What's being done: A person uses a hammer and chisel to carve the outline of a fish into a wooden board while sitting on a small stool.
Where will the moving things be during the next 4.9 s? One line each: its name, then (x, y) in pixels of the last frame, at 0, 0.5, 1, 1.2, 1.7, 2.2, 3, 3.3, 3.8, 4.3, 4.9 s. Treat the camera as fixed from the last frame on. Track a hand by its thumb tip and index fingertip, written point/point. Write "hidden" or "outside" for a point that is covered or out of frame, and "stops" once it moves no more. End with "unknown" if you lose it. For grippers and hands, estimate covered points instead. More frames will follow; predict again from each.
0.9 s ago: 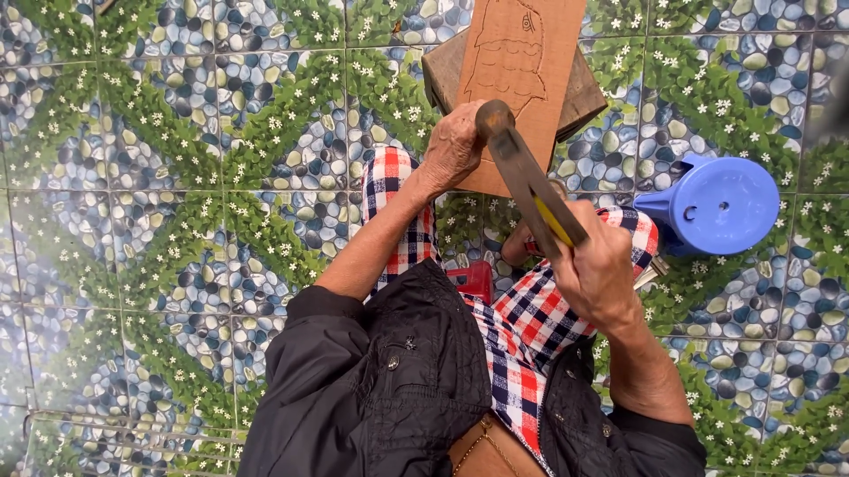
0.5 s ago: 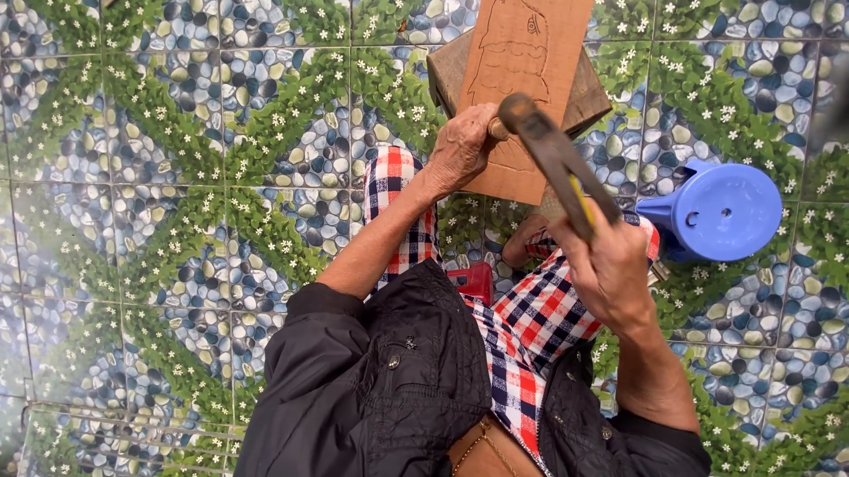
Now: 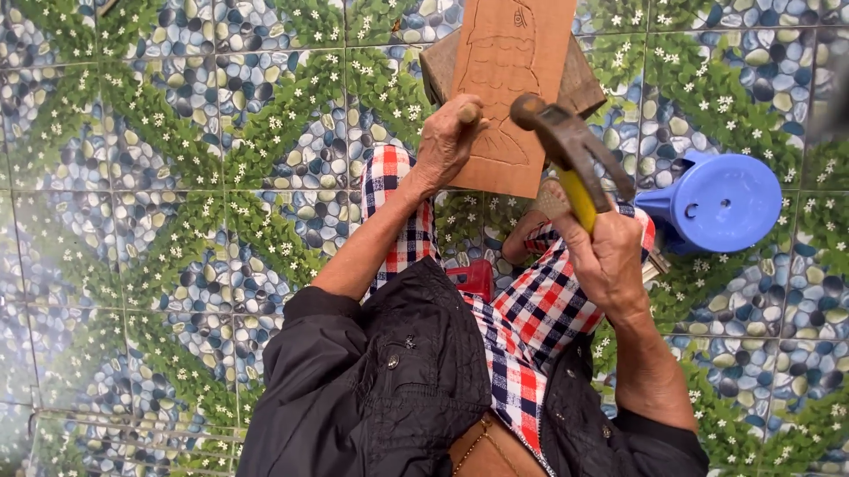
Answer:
claw hammer with yellow handle: (576, 172) (583, 178) (576, 177) (574, 177) (532, 200) (508, 180) (588, 178) (585, 176) (584, 177) (527, 194) (533, 174)
wooden-handled chisel: (468, 115) (445, 121) (463, 128) (462, 128) hidden hidden (462, 134) stops
left hand: (491, 119)/(482, 120) (463, 118)/(459, 112) (477, 126)/(474, 122) (477, 128)/(471, 130) (483, 125)/(486, 114) (485, 127)/(488, 118) (479, 133)/(472, 137) (481, 132)/(474, 134) (485, 133)/(478, 132) (490, 129)/(486, 124) (482, 132)/(479, 120)
right hand: (569, 216)/(569, 229) (569, 221)/(572, 234) (568, 222)/(570, 231) (567, 223)/(569, 230) (524, 227)/(532, 221) (516, 218)/(532, 218) (577, 220)/(582, 229) (574, 221)/(578, 228) (575, 221)/(580, 228) (544, 223)/(551, 223) (542, 209)/(546, 216)

